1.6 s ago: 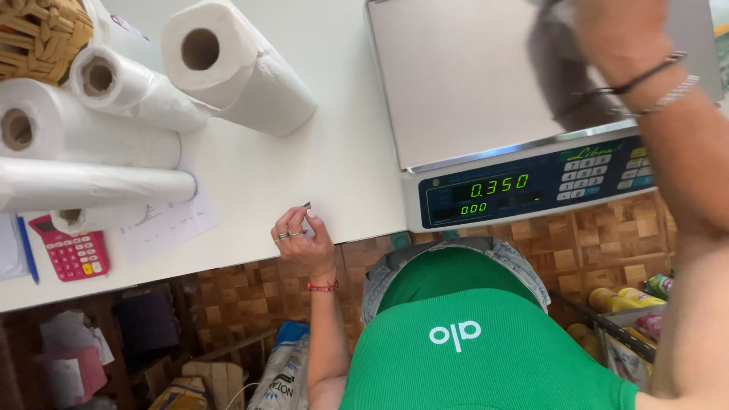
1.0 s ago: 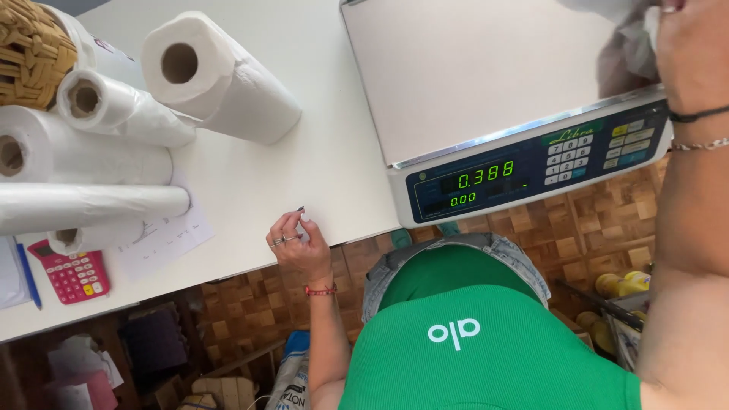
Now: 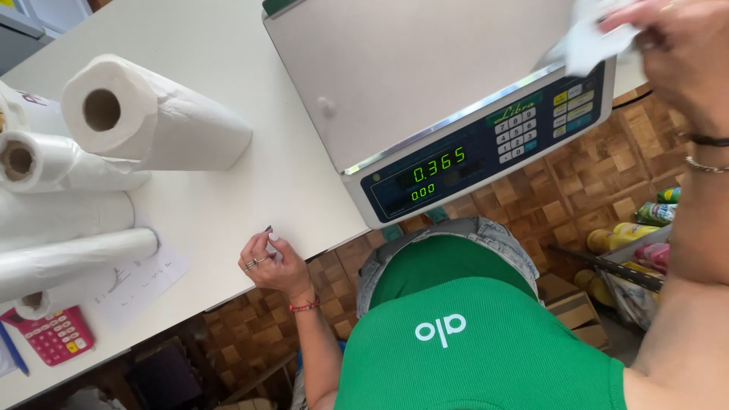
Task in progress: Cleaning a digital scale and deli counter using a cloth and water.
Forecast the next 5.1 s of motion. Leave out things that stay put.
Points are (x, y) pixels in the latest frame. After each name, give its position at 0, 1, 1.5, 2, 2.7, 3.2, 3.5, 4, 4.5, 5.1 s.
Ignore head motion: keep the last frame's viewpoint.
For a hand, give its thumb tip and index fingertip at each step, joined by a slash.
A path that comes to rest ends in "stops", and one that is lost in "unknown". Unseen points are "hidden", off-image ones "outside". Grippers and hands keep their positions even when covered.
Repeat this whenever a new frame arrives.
crumpled white paper towel: (595, 40) (335, 234) (296, 239) (289, 207) (321, 202) stops
paper towel roll: (154, 117) (154, 117) (174, 111) (193, 106) (193, 173) stops
long thin roll of plastic bags: (74, 261) (74, 261) (74, 261) (74, 261) (74, 261) (74, 261) (74, 261) (74, 261) (167, 198) (217, 151)
short roll of plastic bags: (59, 296) (59, 296) (59, 296) (59, 296) (59, 296) (59, 296) (59, 296) (59, 296) (45, 290) (25, 290)
pink calculator: (54, 333) (54, 333) (54, 333) (54, 333) (50, 323) (12, 327) (32, 307) (6, 334) (14, 332) (14, 332)
small white notepad: hidden hidden hidden hidden hidden hidden hidden (27, 322) (31, 369) (31, 369)
right hand: (636, 33)/(609, 28) (356, 231)/(335, 233) (320, 244)/(294, 248) (307, 214)/(280, 214) (239, 273)/(208, 275) (138, 333)/(114, 339) (135, 330)/(115, 335) (88, 288)/(72, 254) (123, 237)/(113, 219) (152, 209)/(136, 196)

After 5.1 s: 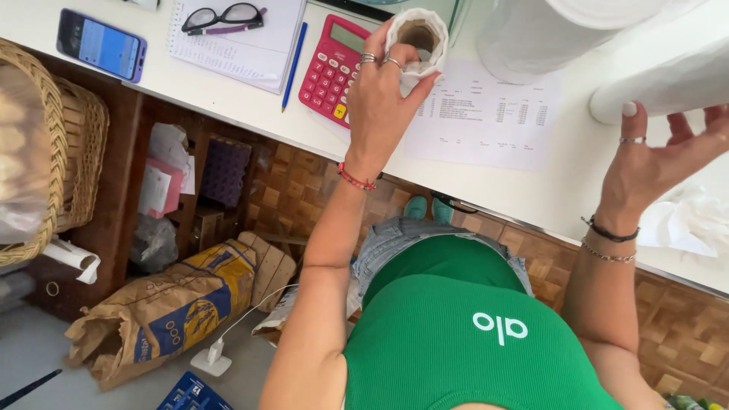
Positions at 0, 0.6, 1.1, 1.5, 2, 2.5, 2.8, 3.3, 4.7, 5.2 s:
long thin roll of plastic bags: (663, 85) (648, 86) (648, 86) (648, 86) (648, 86) (648, 86) hidden hidden hidden hidden
short roll of plastic bags: (415, 48) (432, 40) (433, 42) (432, 45) (433, 33) (432, 49) stops
printed paper sheet: (484, 116) (486, 112) (484, 108) (487, 104) (454, 151) (439, 161) (389, 152) (340, 169) (269, 77) hidden
white spiral notebook: (233, 40) (233, 40) (233, 40) (233, 40) (233, 40) (233, 40) (233, 40) (233, 40) (228, 24) (264, 35)
left hand: (437, 74)/(413, 66) (448, 69)/(428, 55) (449, 63)/(425, 48) (445, 63)/(424, 45) (448, 62)/(427, 11) (270, 122)/(267, 105) (196, 87)/(220, 76) (185, 65)/(220, 67) (176, 40)/(206, 52) (252, 122)/(238, 93)
right hand: (635, 101)/outside (452, 199)/(469, 160) (489, 145)/(466, 129) (503, 136)/(485, 135) (532, 134)/(505, 144) (482, 149)/(484, 148) (424, 143)/(430, 139) (371, 173)/(375, 166) (222, 105)/(215, 94) (271, 134)/(272, 129)

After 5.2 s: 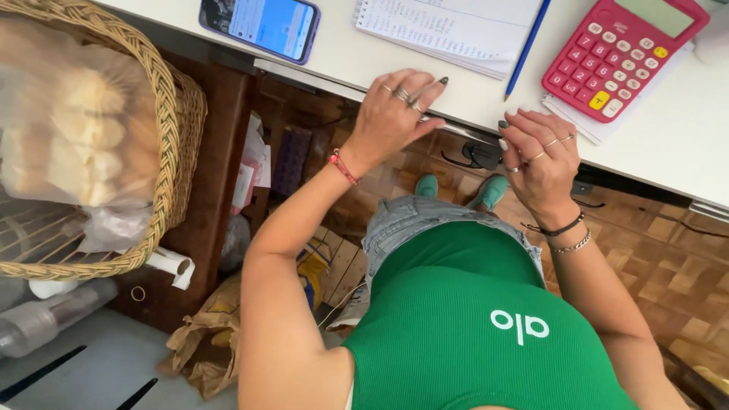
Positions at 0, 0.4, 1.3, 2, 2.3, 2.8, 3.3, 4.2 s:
short roll of plastic bags: (715, 40) (715, 40) (715, 40) (715, 40) (715, 40) (715, 40) (715, 40) outside
pink calculator: (623, 51) (623, 51) (639, 55) (411, 19) outside stops
small white notepad: (587, 125) (587, 125) (582, 122) (460, 61) (420, 42) stops
blue pen: (526, 49) (526, 49) (526, 49) (526, 49) (528, 36) (564, 15) (488, 14) (481, 25)
left hand: (449, 121)/(439, 85) (386, 115)/(376, 111) (627, 45)/(611, 47) (402, 50)/(393, 39) (420, 50)/(420, 29) (441, 100)/(435, 61) (441, 108)/(440, 78) (690, 131)/(723, 78)
right hand: (508, 138)/(503, 131) (599, 140)/(606, 124) (630, 98)/(683, 64) (528, 81)/(538, 55) (500, 85)/(522, 49) (573, 83)/(572, 44) (480, 66)/(479, 54) outside

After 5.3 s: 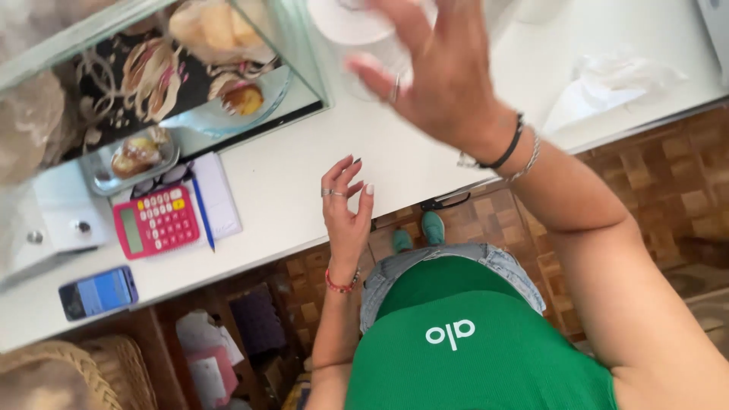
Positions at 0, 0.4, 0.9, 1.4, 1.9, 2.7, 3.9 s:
crumpled white paper towel: (609, 89) (566, 99) (536, 136) (664, 243) (603, 305) (609, 310) hidden
left hand: (367, 188)/(361, 167) (397, 188)/(404, 177) (529, 191)/(537, 173) outside outside (719, 265)/(705, 266) outside

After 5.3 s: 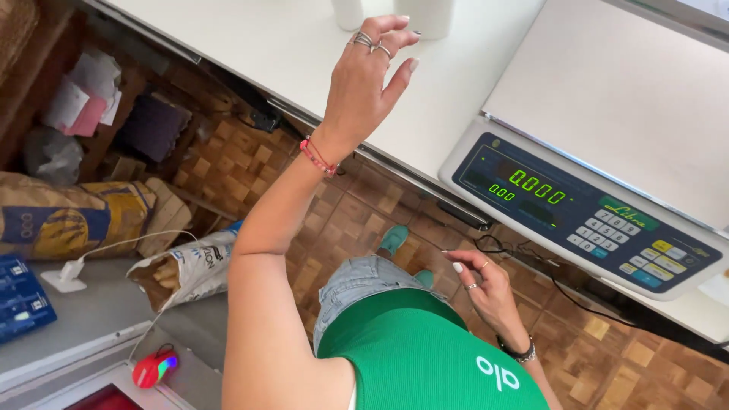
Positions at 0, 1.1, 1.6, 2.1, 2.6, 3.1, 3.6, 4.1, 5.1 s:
green cleaning cloth: hidden (695, 222) outside outside outside outside outside outside outside
left hand: (412, 57)/(415, 37) (602, 86)/(609, 79) outside outside outside outside outside outside outside
right hand: (458, 265)/(448, 256) (668, 254)/(690, 225) outside unknown

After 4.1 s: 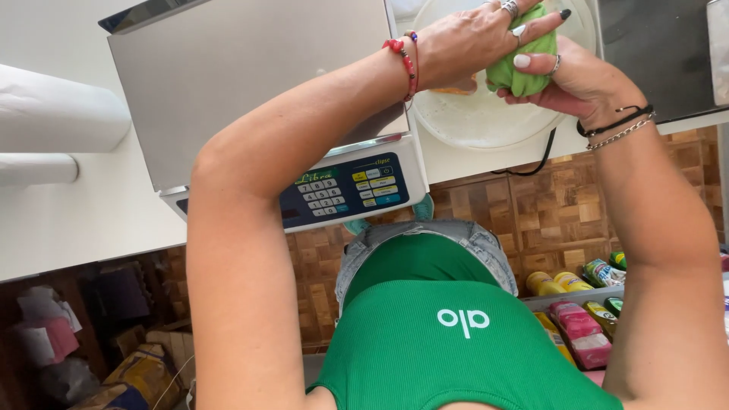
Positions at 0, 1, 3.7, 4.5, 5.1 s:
green cleaning cloth: (524, 57) (513, 47) hidden (93, 340) (56, 301)
left hand: (472, 69)/(555, 16) (481, 52)/(496, 38) (370, 62)/(314, 24) (107, 324)/(72, 318) (82, 315)/(82, 303)
right hand: (513, 63)/(498, 45) (514, 54)/(512, 31) (464, 60)/(463, 52) (25, 358)/(44, 349) outside/(10, 300)

